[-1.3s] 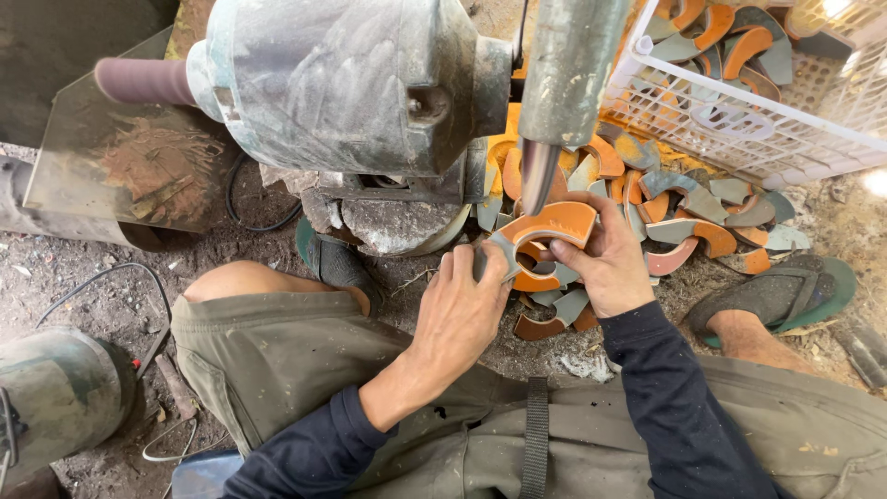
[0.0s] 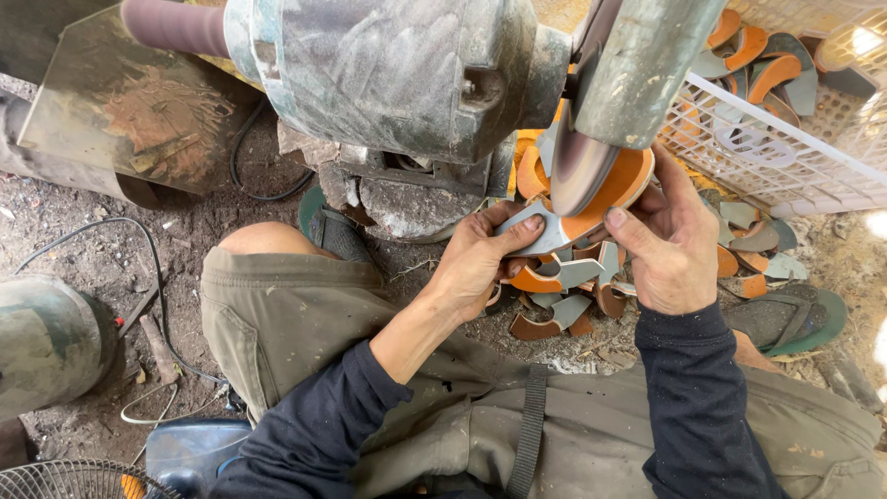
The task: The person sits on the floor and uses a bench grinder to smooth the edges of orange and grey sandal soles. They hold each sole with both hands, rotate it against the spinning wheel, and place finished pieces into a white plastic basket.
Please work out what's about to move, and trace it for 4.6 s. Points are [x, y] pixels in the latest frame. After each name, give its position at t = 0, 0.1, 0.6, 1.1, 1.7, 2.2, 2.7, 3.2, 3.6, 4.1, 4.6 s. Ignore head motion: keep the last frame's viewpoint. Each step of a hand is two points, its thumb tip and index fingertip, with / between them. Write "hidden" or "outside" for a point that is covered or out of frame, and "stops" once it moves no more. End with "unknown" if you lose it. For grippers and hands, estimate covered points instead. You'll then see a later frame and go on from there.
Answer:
curved orange and grey sole piece: [588, 219] [590, 220] [587, 223] [584, 223] [575, 227] [568, 234] [558, 255] [576, 247] [585, 220] [576, 223] [559, 239]
left hand: [538, 219]/[540, 223] [537, 219]/[539, 224] [532, 220]/[531, 225] [525, 219]/[528, 221] [517, 222]/[522, 220] [510, 223]/[510, 226] [506, 239]/[506, 237] [523, 239]/[516, 222] [530, 216]/[530, 213] [516, 214]/[518, 218] [507, 230]/[507, 229]
right hand: [613, 213]/[644, 141] [612, 216]/[644, 142] [606, 222]/[642, 147] [598, 228]/[637, 152] [590, 239]/[630, 171] [577, 250]/[619, 184] [568, 274]/[606, 212] [594, 266]/[631, 196] [605, 228]/[642, 153] [587, 233]/[627, 162] [572, 256]/[608, 193]

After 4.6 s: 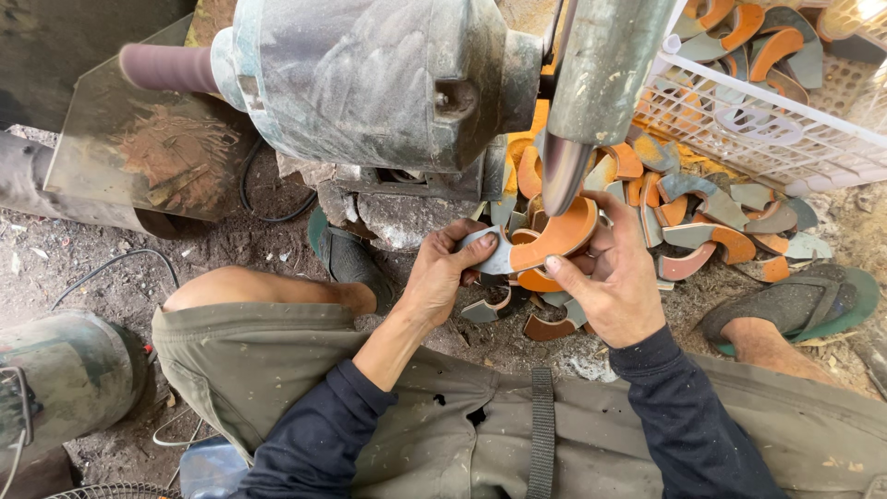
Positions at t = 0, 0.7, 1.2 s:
curved orange and grey sole piece: [543, 245] [689, 130] [813, 31]
left hand: [493, 240]/[494, 239] [517, 251]/[518, 247] [526, 252]/[528, 254]
right hand: [555, 262]/[586, 197] [734, 184]/[722, 182] [547, 286]/[545, 272]

